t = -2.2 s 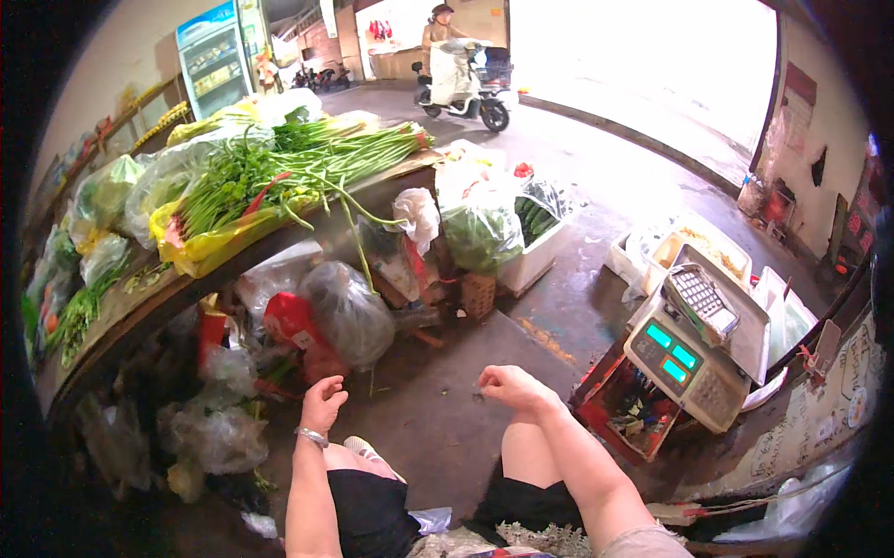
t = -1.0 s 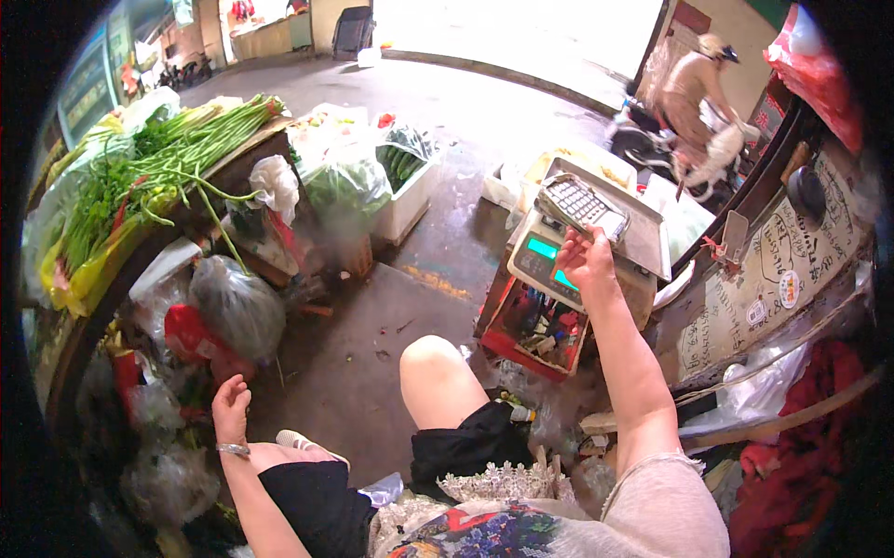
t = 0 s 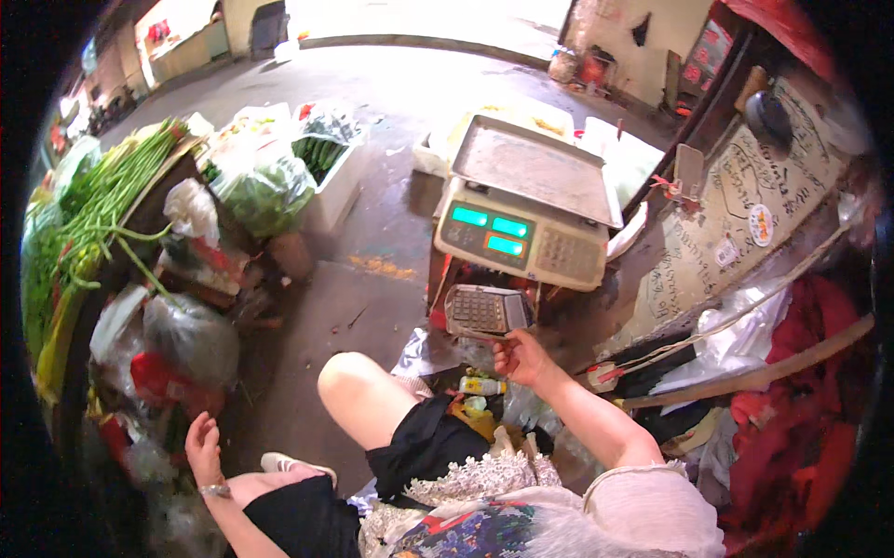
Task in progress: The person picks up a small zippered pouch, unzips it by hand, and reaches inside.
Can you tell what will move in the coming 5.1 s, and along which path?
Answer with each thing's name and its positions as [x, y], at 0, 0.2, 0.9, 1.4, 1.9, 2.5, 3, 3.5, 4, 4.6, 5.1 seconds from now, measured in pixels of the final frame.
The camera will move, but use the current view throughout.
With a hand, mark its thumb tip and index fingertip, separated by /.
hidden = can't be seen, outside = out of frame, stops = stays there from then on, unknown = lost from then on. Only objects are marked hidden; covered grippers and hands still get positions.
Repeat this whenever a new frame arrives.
floral zippered pouch: hidden hidden hidden hidden hidden hidden [793, 455] [464, 430] [398, 435] [417, 436] [442, 446]
left hand: [213, 428]/[205, 412] [215, 423]/[207, 408] [270, 372]/[270, 359] [291, 348]/[294, 338] [292, 346]/[296, 337] [298, 351]/[301, 340] [294, 355]/[296, 342] [345, 397]/[339, 339] [369, 390]/[337, 350] [378, 390]/[350, 345] [438, 424]/[370, 348]
right hand: [508, 334]/[495, 342] [511, 331]/[498, 340] [542, 366]/[535, 360] [657, 408]/[650, 399] [806, 437]/[812, 441] [837, 446]/[834, 448] [822, 455]/[829, 429] [549, 465]/[513, 452] [484, 488]/[459, 456] [484, 448]/[490, 444] [393, 349]/[385, 318]

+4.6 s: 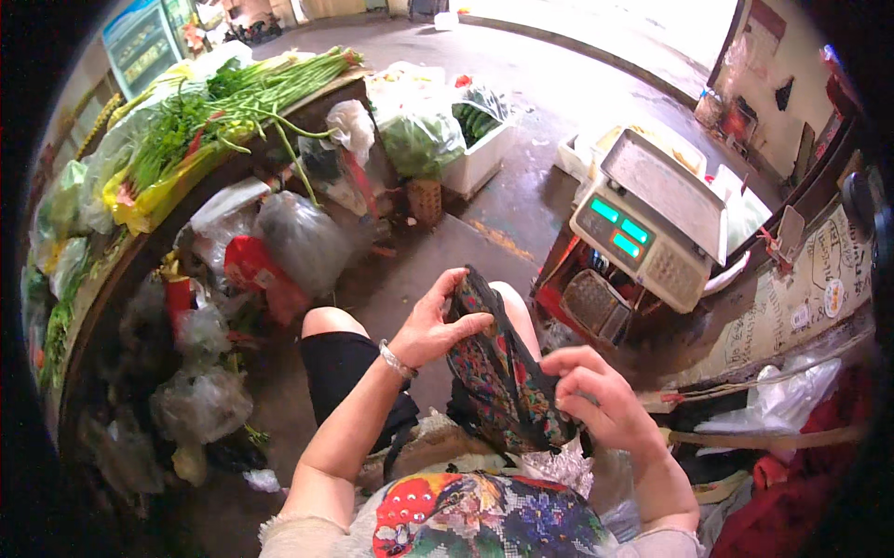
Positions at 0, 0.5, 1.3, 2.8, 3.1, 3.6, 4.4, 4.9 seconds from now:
floral zippered pouch: [506, 370] [524, 384] [517, 379] [512, 403] [487, 404] [491, 412] [643, 393] [598, 406]
black smartphone: hidden hidden hidden hidden hidden hidden [667, 371] [618, 396]
left hand: [486, 321]/[475, 277] [530, 363]/[496, 282] [497, 354]/[488, 280] [460, 382]/[492, 310] [448, 385]/[473, 317] [452, 389]/[476, 310] [644, 362]/[680, 328] [584, 445]/[591, 444]
right hand: [561, 396]/[567, 394] [521, 283]/[523, 257] [553, 373]/[540, 329] [518, 359]/[508, 339] [486, 363]/[488, 355] [487, 382]/[494, 372] [667, 383]/[673, 376] [621, 404]/[629, 407]

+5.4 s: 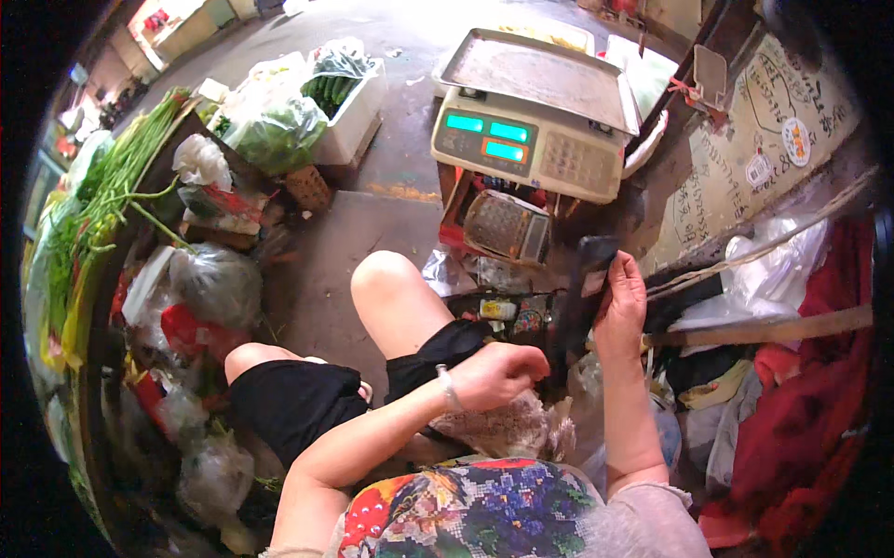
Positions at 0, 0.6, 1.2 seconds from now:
black smartphone: [592, 272] [476, 302] [414, 372]
left hand: [534, 383]/[548, 374] [448, 362]/[471, 341] [371, 339]/[378, 335]
right hand: [618, 258]/[610, 252] [515, 215]/[445, 217] [491, 268]/[471, 273]

